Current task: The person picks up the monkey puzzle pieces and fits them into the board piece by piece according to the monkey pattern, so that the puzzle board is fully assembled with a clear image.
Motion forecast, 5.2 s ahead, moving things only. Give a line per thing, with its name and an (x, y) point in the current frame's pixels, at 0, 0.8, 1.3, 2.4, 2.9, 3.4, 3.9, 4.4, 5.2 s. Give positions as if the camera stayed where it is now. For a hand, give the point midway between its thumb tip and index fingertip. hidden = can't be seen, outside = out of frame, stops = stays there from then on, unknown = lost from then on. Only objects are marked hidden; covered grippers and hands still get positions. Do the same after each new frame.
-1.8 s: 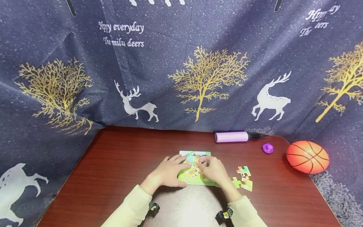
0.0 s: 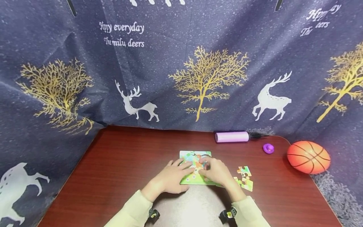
blue and green jigsaw piece: (244, 171) (244, 171) hidden (244, 171) (244, 171) (245, 170) (245, 170) (245, 170) (222, 167)
right hand: (199, 168) (211, 163) (235, 162) (244, 167) (244, 168) (244, 171) (245, 170) (246, 169) (225, 164)

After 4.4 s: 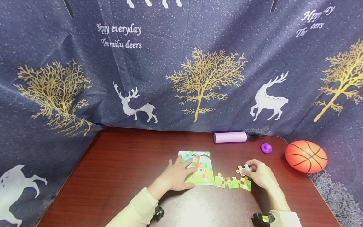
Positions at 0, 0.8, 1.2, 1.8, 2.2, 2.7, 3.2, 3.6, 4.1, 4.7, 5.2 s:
blue and green jigsaw piece: (243, 170) (221, 167) (207, 166) (205, 166) (206, 166) (206, 166) (207, 164) stops
green flowered corner jigsaw piece: (220, 182) (220, 182) (220, 182) (220, 182) (220, 182) (220, 182) (220, 180) (220, 180) (219, 181) (210, 176) (191, 169)
left hand: (196, 177) (196, 176) (196, 176) (196, 176) (196, 177) (197, 176) (199, 172) (193, 170) (185, 172) stops
right hand: (245, 169) (223, 164) (211, 164) (207, 164) (208, 164) (215, 168) (220, 182) (220, 182) (220, 178) (212, 174) (195, 169)

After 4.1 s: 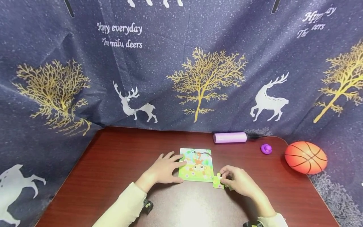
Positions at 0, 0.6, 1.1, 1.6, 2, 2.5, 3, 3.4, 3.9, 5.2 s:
green flowered corner jigsaw piece: (218, 182) (210, 176) (191, 169) (187, 172) (186, 173) (186, 174) (186, 174) (186, 174) (186, 174) hidden
green flowered edge jigsaw piece: (233, 185) (233, 185) (233, 185) (233, 185) (233, 185) (233, 185) (233, 185) (231, 185) (232, 183) (231, 178)
left hand: (184, 173) (185, 173) (185, 172) (185, 172) (186, 171) (187, 171) (187, 171) (187, 169) (189, 168) (190, 166)
right hand: (219, 179) (212, 174) (195, 169) (190, 169) (189, 169) (196, 168) (222, 168) (228, 179) (233, 187) (233, 179)

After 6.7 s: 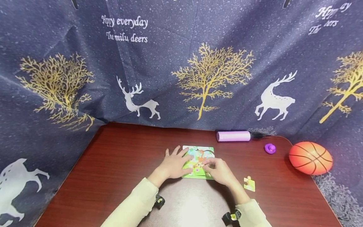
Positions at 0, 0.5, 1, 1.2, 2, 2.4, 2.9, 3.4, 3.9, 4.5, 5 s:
yellow-green corner jigsaw piece: (250, 184) (250, 184) (250, 184) (250, 184) (255, 184) (255, 183) (246, 181) (231, 175) (214, 171) (211, 172) (211, 173)
left hand: (193, 164) (193, 163) (198, 163) (199, 163) (205, 162) stops
right hand: (202, 168) (202, 168) (204, 171) (213, 170) (253, 184) (254, 186) (244, 182) (232, 175) (217, 169) (212, 169) (210, 169)

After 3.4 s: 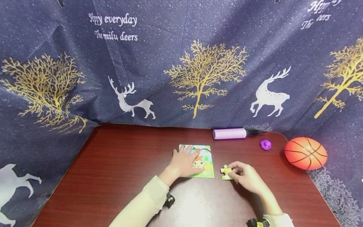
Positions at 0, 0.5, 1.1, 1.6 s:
yellow-green corner jigsaw piece: (227, 173) (210, 169) (207, 170) (207, 172)
right hand: (228, 172) (213, 168) (208, 167) (206, 168)

